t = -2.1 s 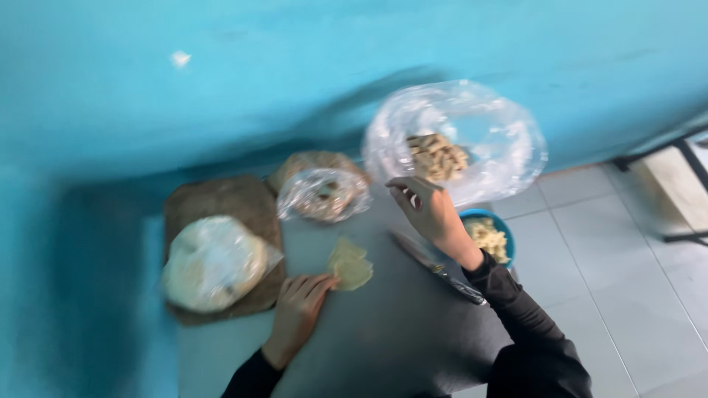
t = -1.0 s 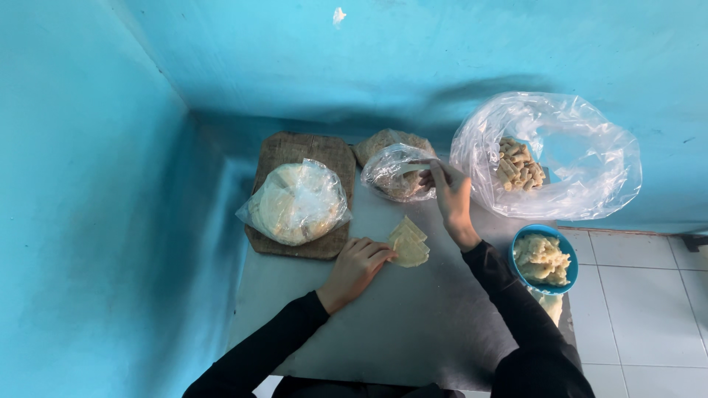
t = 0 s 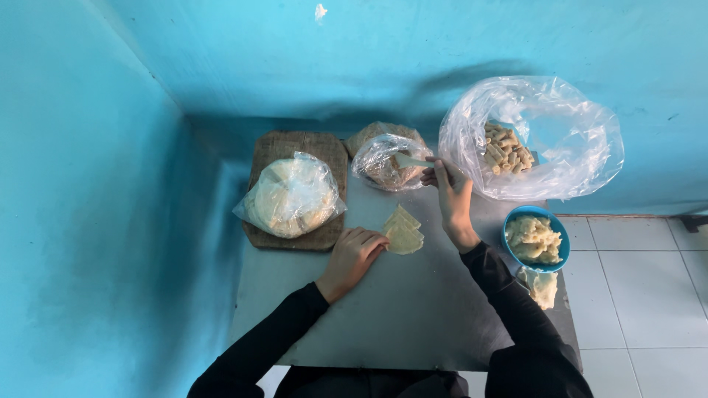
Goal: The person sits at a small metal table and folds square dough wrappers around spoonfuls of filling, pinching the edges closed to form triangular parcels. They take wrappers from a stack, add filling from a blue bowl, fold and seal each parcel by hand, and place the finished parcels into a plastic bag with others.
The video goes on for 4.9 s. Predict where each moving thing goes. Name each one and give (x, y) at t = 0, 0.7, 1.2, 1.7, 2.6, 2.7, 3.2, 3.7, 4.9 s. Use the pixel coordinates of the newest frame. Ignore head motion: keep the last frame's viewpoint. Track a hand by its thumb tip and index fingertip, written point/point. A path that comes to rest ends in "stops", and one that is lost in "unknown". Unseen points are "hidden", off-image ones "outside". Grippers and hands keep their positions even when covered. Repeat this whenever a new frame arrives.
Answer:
small translucent plastic spoon: (418, 163) (426, 232) (414, 239) (409, 250) (410, 247) (410, 247) (407, 252) (417, 248) (397, 173)
right hand: (439, 161)/(427, 157) (453, 228)/(440, 226) (441, 248)/(433, 244) (433, 267)/(425, 259) (435, 263)/(429, 256) (435, 263)/(430, 256) (431, 270)/(426, 264) (447, 249)/(435, 245) (420, 187)/(418, 182)

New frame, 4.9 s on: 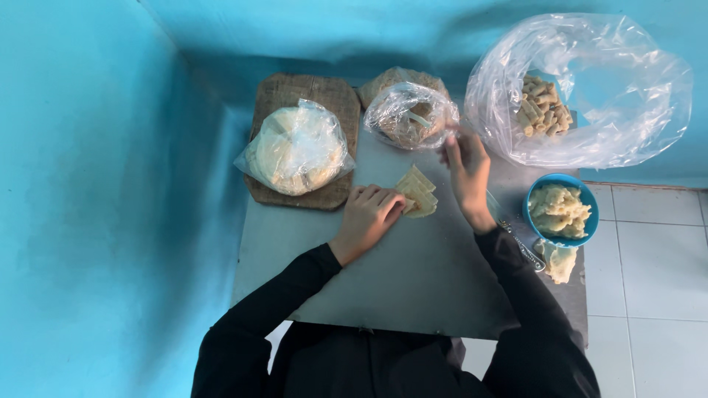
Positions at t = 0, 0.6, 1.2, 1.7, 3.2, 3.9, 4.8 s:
left hand: (400, 207)/(400, 201) (397, 213)/(403, 203) (388, 222)/(402, 209) (384, 221)/(397, 209) (402, 215)/(395, 210) (401, 209)/(400, 200) (398, 209)/(397, 201)
right hand: (446, 139)/(444, 134) (435, 213)/(431, 205) (424, 222)/(419, 207) (418, 223)/(413, 209) (420, 212)/(420, 203) stops

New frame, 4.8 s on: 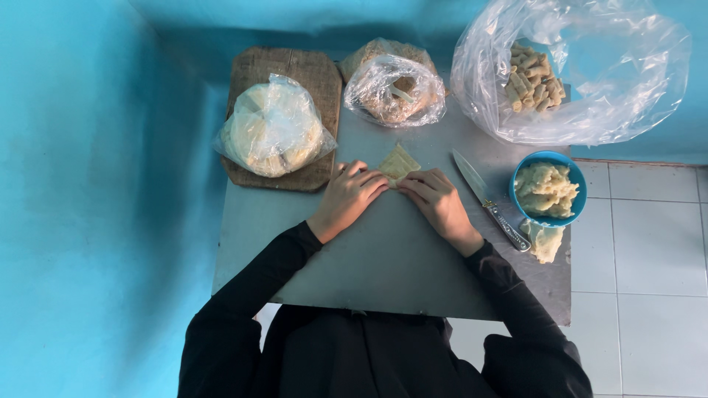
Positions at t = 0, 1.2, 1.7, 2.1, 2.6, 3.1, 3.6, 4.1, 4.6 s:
thin pale yellow dough wrapper: (397, 175) (400, 175) (399, 174) (399, 171) (399, 170) (399, 163) (399, 161) (398, 156) (400, 150)
left hand: (385, 189)/(384, 180) (390, 186)/(384, 180) (390, 183)/(384, 180) (393, 175)/(379, 171) (392, 182)/(391, 178) (397, 172)/(394, 165) (390, 171)/(389, 166) (384, 175)/(388, 155) (372, 190)/(374, 181)
right hand: (403, 195)/(401, 182) (409, 186)/(407, 179) (410, 183)/(410, 176) (410, 176)/(413, 173) (406, 187)/(404, 174) (404, 174)/(405, 168) (404, 178)/(402, 162) (411, 166)/(402, 147) (408, 157)/(409, 141)

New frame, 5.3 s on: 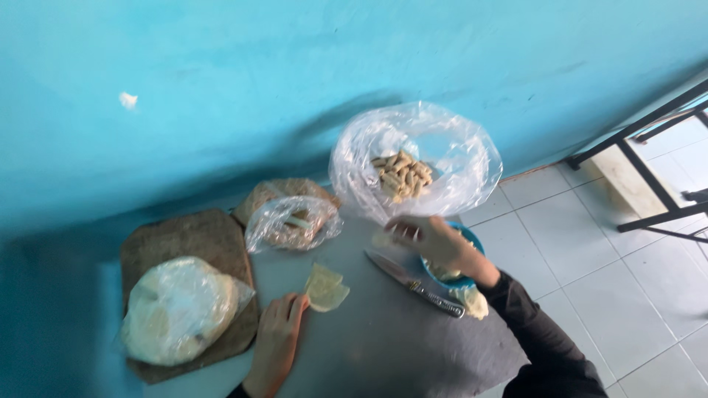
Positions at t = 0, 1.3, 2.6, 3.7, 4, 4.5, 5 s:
small translucent plastic spoon: (298, 222) (301, 213) (330, 204) (341, 272) (343, 283) (355, 270) (326, 210)
left hand: (302, 316)/(304, 298) (317, 302)/(318, 291) (313, 301)/(314, 292) (316, 290)/(309, 285) (316, 291)/(309, 287) (314, 299)/(308, 289) (312, 299)/(307, 282)
right hand: (395, 237)/(390, 228) (309, 219)/(307, 205) (353, 196)/(341, 195) (368, 267)/(360, 265) (364, 278)/(357, 276) (379, 259)/(366, 259) (346, 208)/(337, 201)

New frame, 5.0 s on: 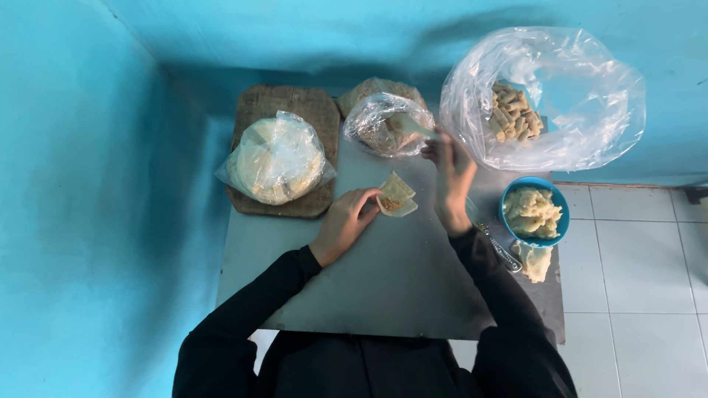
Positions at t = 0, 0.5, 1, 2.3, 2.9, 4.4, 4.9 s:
small translucent plastic spoon: (420, 130) (394, 130) stops
left hand: (377, 209)/(379, 191) (378, 209)/(380, 192) (379, 214)/(383, 202) (372, 217)/(385, 206) (385, 213)/(384, 208) (383, 198)/(380, 196) (384, 207)/(380, 197)
right hand: (441, 135)/(433, 127) (419, 206)/(425, 197) (410, 209)/(414, 200) (412, 229)/(393, 211) (402, 210)/(404, 200) (400, 199)/(399, 193) (402, 210)/(400, 198)

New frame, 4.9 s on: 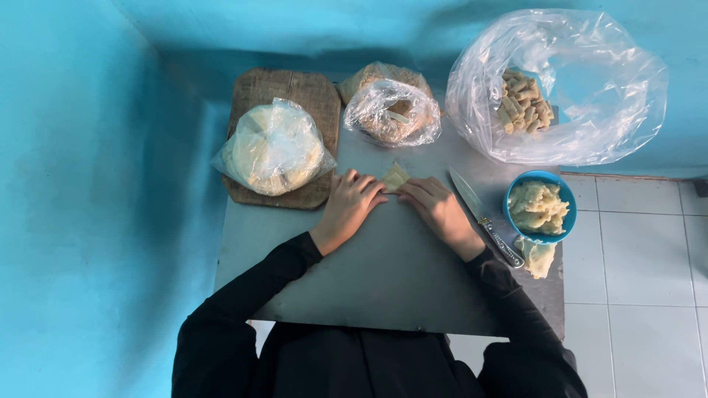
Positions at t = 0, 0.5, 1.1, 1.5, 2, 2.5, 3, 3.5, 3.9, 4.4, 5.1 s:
thin pale yellow dough wrapper: (394, 185) (394, 181) (395, 180) (393, 180) (390, 180) (395, 182) (398, 183) (399, 182) (398, 179) (399, 177) (395, 170)
left hand: (386, 197)/(382, 187) (389, 180)/(376, 179) (386, 186)/(387, 184) (378, 185)/(387, 183) (370, 184)/(392, 166) (382, 188)/(388, 182) (390, 182)/(393, 173) (389, 188)/(387, 185) (392, 187)/(390, 179) (394, 185)/(393, 174) (391, 176)/(390, 171)
right hand: (404, 201)/(403, 188) (404, 184)/(404, 179) (399, 193)/(400, 182) (397, 184)/(403, 177) (391, 184)/(400, 178) (397, 195)/(401, 179) (406, 185)/(403, 180) (406, 194)/(402, 185) (404, 182)/(402, 173) stops

